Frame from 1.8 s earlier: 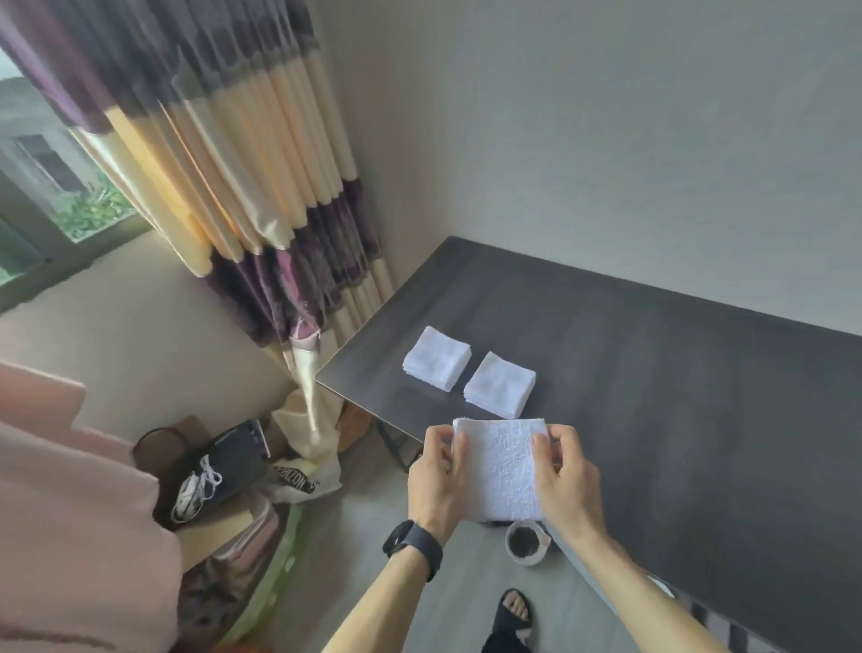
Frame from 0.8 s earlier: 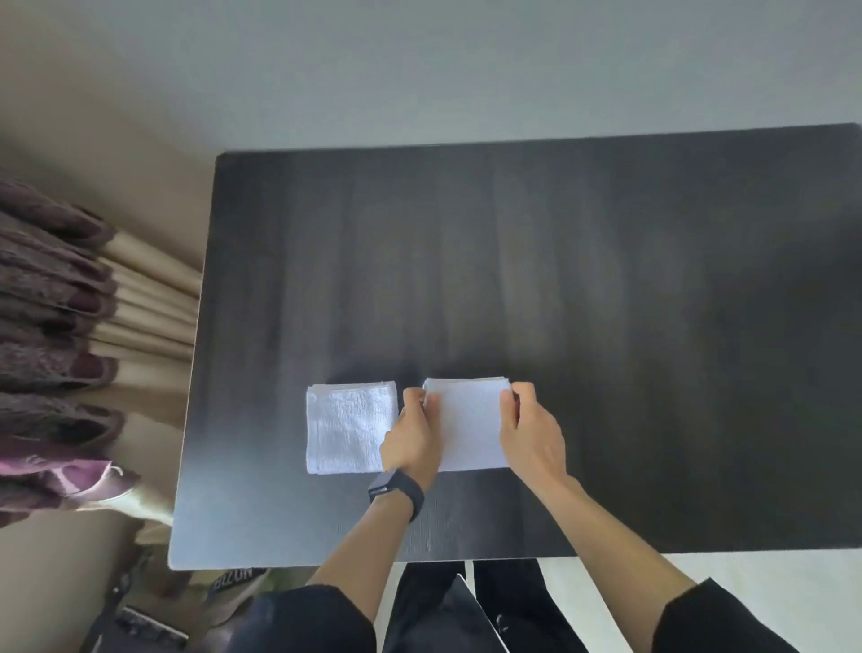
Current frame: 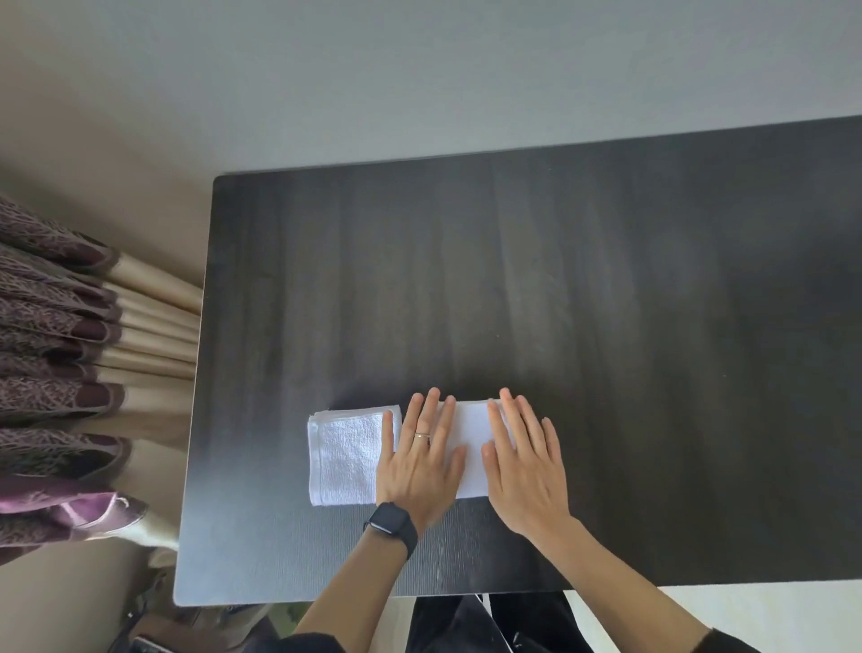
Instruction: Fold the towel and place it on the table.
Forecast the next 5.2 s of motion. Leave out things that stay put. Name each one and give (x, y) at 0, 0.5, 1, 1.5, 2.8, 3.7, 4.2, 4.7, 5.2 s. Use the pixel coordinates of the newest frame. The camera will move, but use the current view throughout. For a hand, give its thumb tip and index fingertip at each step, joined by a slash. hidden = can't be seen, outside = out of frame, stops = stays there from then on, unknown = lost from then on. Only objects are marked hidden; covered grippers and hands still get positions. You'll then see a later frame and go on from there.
small white towel: (469, 447) (473, 449) (493, 490) hidden hidden hidden hidden hidden hidden
left hand: (459, 448)/(443, 401) (460, 443)/(446, 398) (698, 626)/(724, 567) unknown
right hand: (495, 444)/(498, 404) (499, 439)/(501, 399) outside unknown

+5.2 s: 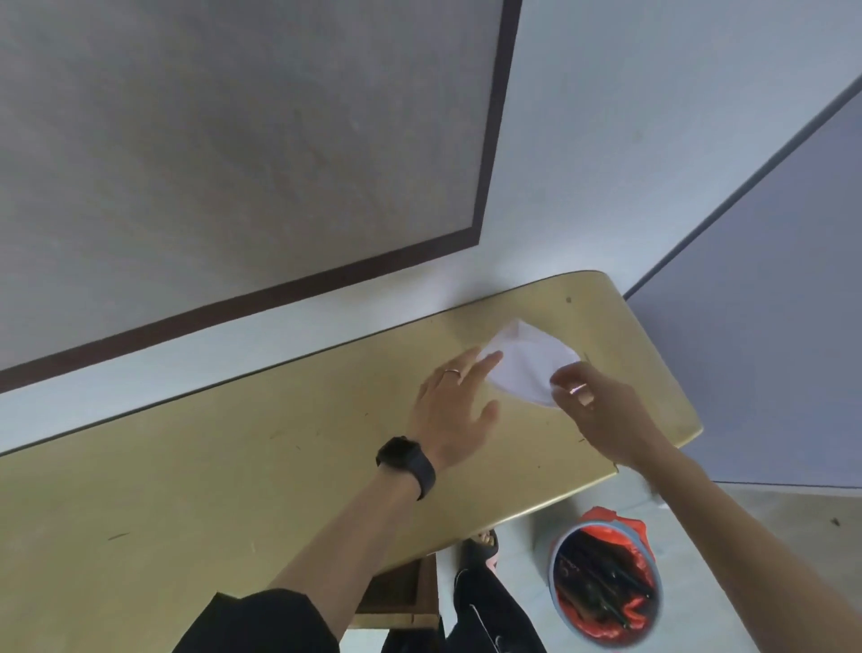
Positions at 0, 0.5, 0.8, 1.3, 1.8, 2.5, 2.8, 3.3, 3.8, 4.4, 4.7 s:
small white towel: (529, 364) (449, 541) (393, 511) (320, 494) (297, 385) (344, 510) (344, 487) (348, 473) stops
left hand: (493, 401)/(496, 350) (491, 485)/(489, 469) (401, 519)/(385, 513) (226, 471)/(229, 471) (195, 435)/(201, 430) (290, 595)/(292, 601) (276, 498)/(283, 492) (276, 459)/(282, 457) (303, 451)/(308, 439) (306, 438)/(312, 439) (303, 438)/(311, 439)
right hand: (557, 390)/(552, 385) (507, 473)/(503, 467) (434, 497)/(422, 496) (399, 434)/(391, 432) (373, 383)/(369, 380) (434, 553)/(434, 552) (405, 456)/(405, 455) (402, 421)/(397, 420) (369, 432)/(364, 426) stops

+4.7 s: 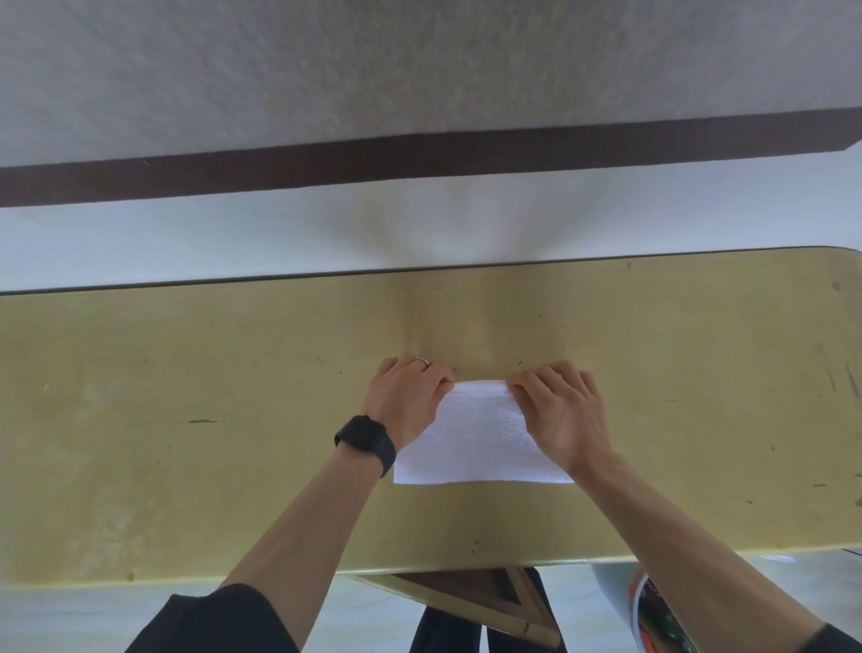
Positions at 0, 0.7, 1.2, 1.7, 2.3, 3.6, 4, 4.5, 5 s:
small white towel: (481, 434) (482, 434) (493, 413) (491, 420) (488, 468) (484, 419) (482, 416) (479, 488) (485, 496)
left hand: (442, 373)/(446, 376) (437, 382)/(441, 376) (436, 454)/(445, 432) (463, 555)/(458, 508) (463, 556)/(462, 544) (438, 380)/(446, 370) (468, 428)/(457, 383) (463, 502)/(453, 447) (451, 473)/(438, 468)
right hand: (526, 384)/(520, 389) (534, 383)/(530, 381) (502, 391)/(507, 367) (519, 564)/(527, 500) (547, 558)/(535, 544) (521, 367)/(525, 376) (501, 422)/(504, 384) (493, 503)/(505, 457) (509, 476)/(520, 469)

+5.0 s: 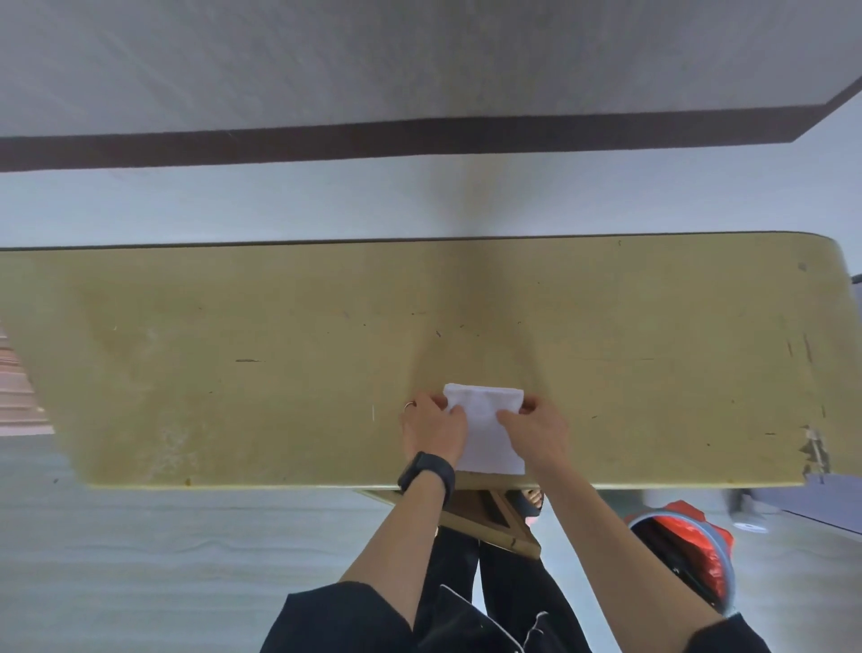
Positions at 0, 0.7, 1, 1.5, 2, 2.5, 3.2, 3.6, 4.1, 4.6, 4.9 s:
left hand: (456, 409)/(445, 405) (391, 385)/(398, 336) unknown
right hand: (505, 413)/(514, 408) (611, 386)/(572, 318) unknown

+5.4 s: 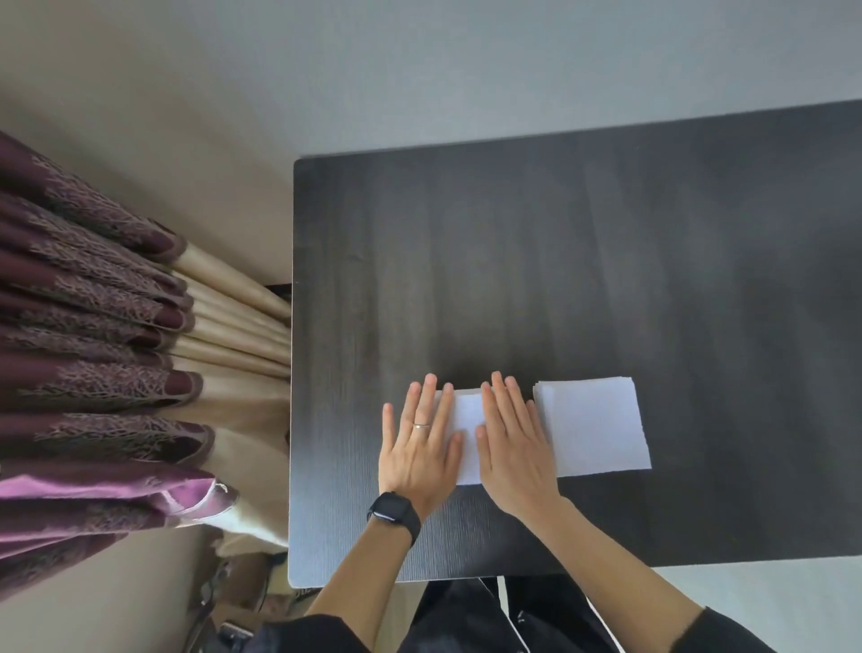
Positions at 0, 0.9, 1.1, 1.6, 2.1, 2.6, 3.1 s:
small white towel: (593, 425) (593, 425) (585, 425) (573, 429) (566, 424) (525, 308) (478, 179)
small white towel: (467, 435) (474, 435) (479, 436) (487, 440) (478, 428) (444, 315) (406, 189)
stack of folded white towels: (479, 445) (479, 445) (482, 478) (491, 482) (485, 471) (452, 355) (415, 225)
stack of folded white towels: (605, 457) (605, 457) (581, 468) (567, 472) (559, 467) (521, 348) (474, 216)
left hand: (455, 434)/(442, 388) (456, 438)/(410, 407) (458, 438)/(440, 423) (473, 450)/(420, 416) (440, 496)/(483, 433) (427, 355)/(452, 317) (395, 225)/(413, 187)
right hand: (483, 421)/(489, 385) (610, 430)/(647, 414) (595, 435)/(607, 429) (584, 452)/(620, 424) (575, 477)/(570, 429) (534, 352)/(523, 311) (489, 213)/(477, 177)

